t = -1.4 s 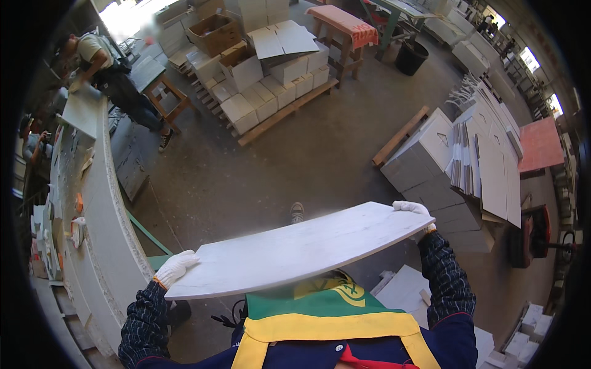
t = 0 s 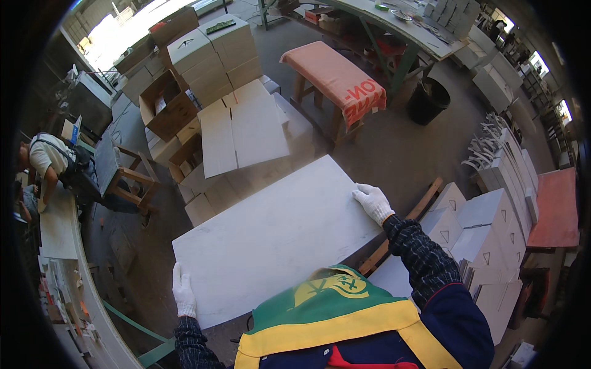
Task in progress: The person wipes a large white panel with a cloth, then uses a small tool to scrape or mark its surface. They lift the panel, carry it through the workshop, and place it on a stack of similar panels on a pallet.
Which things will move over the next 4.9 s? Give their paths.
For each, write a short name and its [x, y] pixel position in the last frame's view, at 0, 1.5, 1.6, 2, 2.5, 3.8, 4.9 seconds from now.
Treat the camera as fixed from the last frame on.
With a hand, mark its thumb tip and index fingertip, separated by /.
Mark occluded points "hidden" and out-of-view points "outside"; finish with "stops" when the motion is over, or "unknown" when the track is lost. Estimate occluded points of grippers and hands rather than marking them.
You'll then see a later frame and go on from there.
large white marble panel: [275, 240] [392, 54] [390, 54] [375, 41] [336, 28] [254, 5] [208, 1]
left hand: [187, 274]/[180, 263] [314, 68]/[309, 76] [313, 69]/[309, 76] [317, 77]/[313, 82] [307, 73]/[301, 88] [236, 22]/[233, 32] [188, 9]/[186, 16]
right hand: [357, 191]/[358, 186] [447, 52]/[443, 57] [443, 50]/[440, 54] [408, 24]/[406, 28] [353, 4]/[351, 8] outside outside

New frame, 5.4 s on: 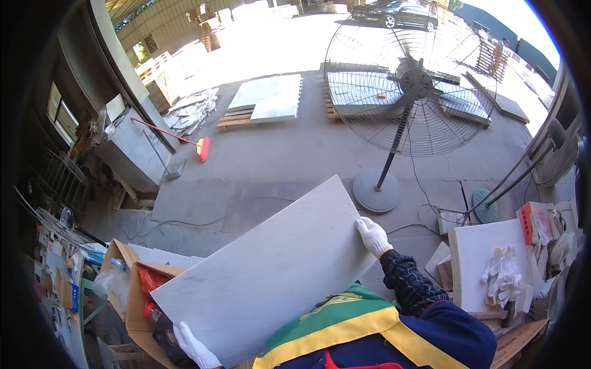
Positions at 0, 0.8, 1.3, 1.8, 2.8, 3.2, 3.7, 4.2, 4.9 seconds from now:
large white marble panel: [270, 277] [250, 174] [240, 133] [252, 99] [338, 76] [381, 77] [422, 78] [450, 93] [483, 98]
left hand: [181, 325]/[182, 317] [183, 221]/[178, 226] [180, 151]/[178, 162] [191, 117]/[190, 122] [294, 72]/[294, 71] [335, 65]/[337, 71] unknown
right hand: [358, 222]/[356, 219] [306, 138]/[308, 142] [295, 116]/[300, 120] [296, 85]/[298, 91] [380, 80]/[378, 85] [416, 82]/[418, 86] [448, 89]/[453, 96] [473, 101]/[478, 109] [502, 101]/[507, 108]

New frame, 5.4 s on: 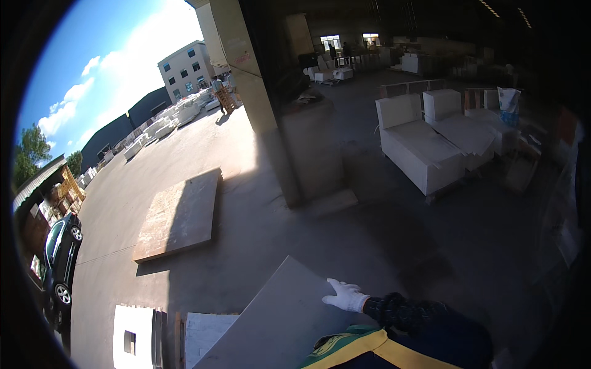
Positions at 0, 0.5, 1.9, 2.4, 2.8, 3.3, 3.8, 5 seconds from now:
large white marble panel: [277, 330] [230, 289] [157, 254] [150, 261] [143, 265] [141, 266] [132, 271] [123, 295]
left hand: [205, 315]/[207, 314] [182, 289]/[185, 293] [148, 273]/[155, 279] [140, 302]/[148, 307] [149, 318]/[162, 328] [156, 295]/[175, 302] [146, 305]/[162, 310] [132, 322]/[147, 330]
right hand: [323, 299]/[331, 279] [245, 247]/[246, 235] [158, 223]/[159, 217] [146, 226]/[148, 220] [138, 232]/[136, 232] [130, 242]/[128, 245] [124, 246]/[122, 247] [115, 272]/[116, 274]

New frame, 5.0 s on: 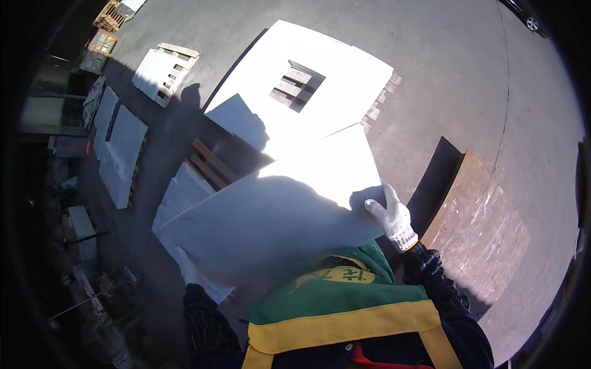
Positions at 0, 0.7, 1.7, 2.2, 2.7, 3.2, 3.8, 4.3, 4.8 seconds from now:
large white marble panel: [277, 212] [284, 158] [287, 154] [288, 150] [285, 167] [285, 157] [285, 153] [285, 151] [285, 147]
left hand: [178, 246]/[186, 245] [197, 134]/[199, 138] [246, 118]/[242, 122] [251, 118]/[246, 120] [239, 113]/[239, 113] [238, 149]/[242, 154] [234, 149]/[235, 153] [233, 144]/[237, 146] [230, 139]/[236, 141]
right hand: [366, 201]/[382, 181] [366, 182]/[370, 184] [340, 194]/[338, 195] [338, 195]/[336, 197] [340, 193]/[338, 197] [346, 185]/[341, 189] [339, 177]/[338, 180] [335, 175]/[337, 177] [330, 167]/[338, 173]

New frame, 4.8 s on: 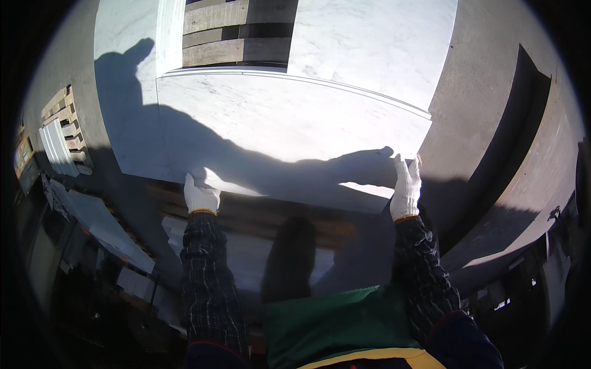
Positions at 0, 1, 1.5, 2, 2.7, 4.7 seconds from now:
left hand: [185, 173]/[195, 168] [312, 188]/[321, 178] [327, 194]/[322, 185] [337, 189]/[330, 179] [340, 189]/[333, 183] [322, 195]/[316, 180]
right hand: [397, 156]/[406, 149] [391, 160]/[403, 147] [392, 158]/[404, 148] [395, 158]/[403, 145] [392, 159]/[410, 144] [383, 160]/[398, 151]

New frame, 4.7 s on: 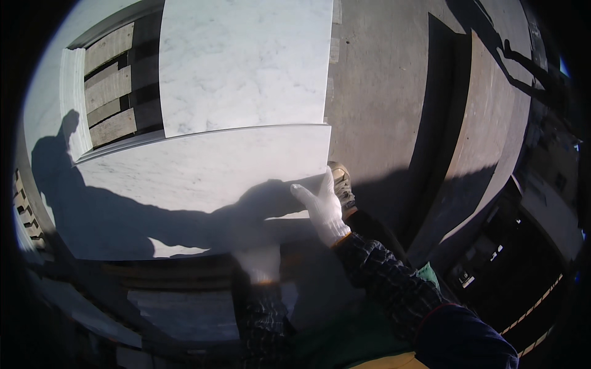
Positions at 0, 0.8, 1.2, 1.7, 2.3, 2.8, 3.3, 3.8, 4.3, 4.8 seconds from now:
large white marble panel: [203, 196] [191, 196] stops
left hand: [258, 236]/[247, 223] [229, 249]/[236, 229] [224, 359]/[232, 345] outside/[363, 348] [371, 322]/[370, 323] [363, 330]/[365, 326] [347, 345]/[348, 337] [364, 341]/[366, 336] [354, 353]/[350, 341] [339, 366]/[337, 355]
right hand: [297, 187]/[313, 171] [311, 138]/[316, 110] [414, 230]/[407, 213] [457, 222]/[451, 209] [384, 338]/[374, 330] [376, 341]/[361, 335] [420, 298]/[412, 288] [400, 328]/[390, 319] [383, 335]/[374, 325] [350, 354]/[340, 342]

